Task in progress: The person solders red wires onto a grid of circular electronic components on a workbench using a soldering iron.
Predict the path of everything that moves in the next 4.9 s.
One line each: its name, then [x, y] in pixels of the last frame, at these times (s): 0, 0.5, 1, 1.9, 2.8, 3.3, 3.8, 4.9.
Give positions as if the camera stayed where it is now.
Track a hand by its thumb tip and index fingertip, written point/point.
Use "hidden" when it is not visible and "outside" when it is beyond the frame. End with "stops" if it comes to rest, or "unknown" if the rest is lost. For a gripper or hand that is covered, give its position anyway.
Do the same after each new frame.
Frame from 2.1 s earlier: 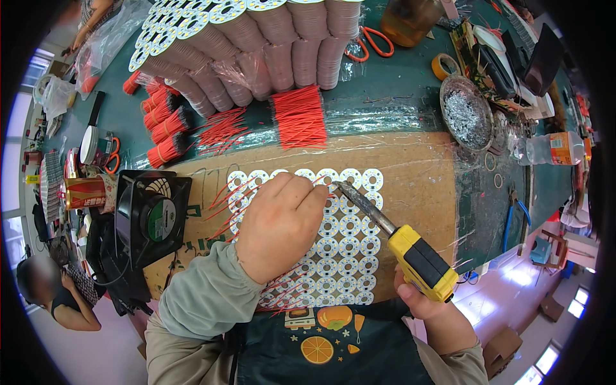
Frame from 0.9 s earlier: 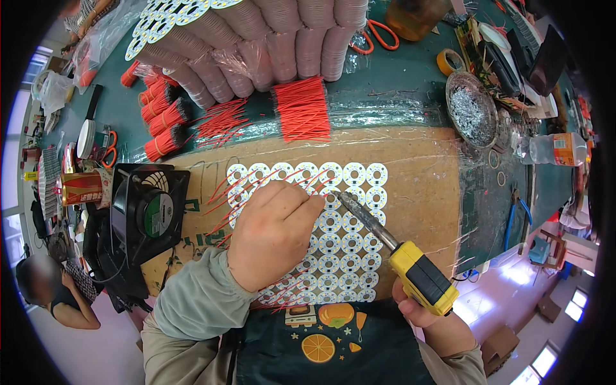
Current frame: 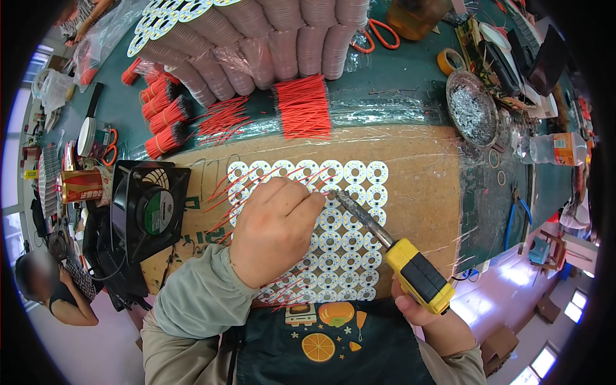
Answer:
yellow soldering iron: [405, 257] [415, 258] [415, 266] [412, 264] [407, 263] [406, 262] [405, 261] [442, 249]
right hand: [385, 303]/[391, 274] [393, 304]/[398, 289] [394, 309]/[399, 297] [392, 307]/[396, 283] [388, 306]/[395, 276] [389, 306]/[394, 274] [389, 304]/[395, 275] [424, 308]/[418, 249]

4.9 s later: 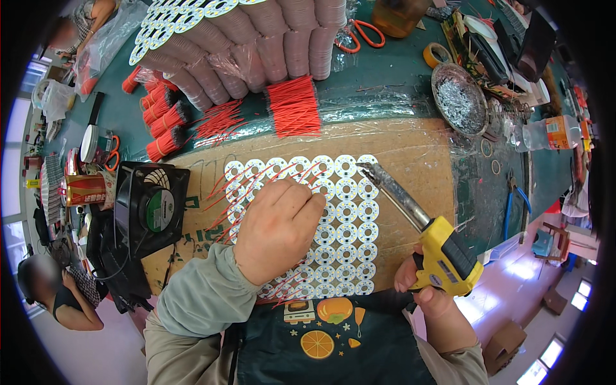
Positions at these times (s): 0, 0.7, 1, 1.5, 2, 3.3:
yellow soldering iron: [437, 239] [441, 218] [441, 215] [442, 215] [443, 215] [446, 213]
short red wire: [319, 190] [302, 191] stops
left hand: [308, 213]/[321, 199] [292, 131]/[288, 121] [291, 116]/[285, 110] [290, 119]/[283, 115] [289, 117]/[281, 116] [280, 148]/[271, 141]
right hand: [422, 299]/[413, 241] [422, 277]/[415, 221] [424, 276]/[414, 222] [425, 277]/[414, 221] [426, 275]/[415, 221] [430, 272]/[418, 219]

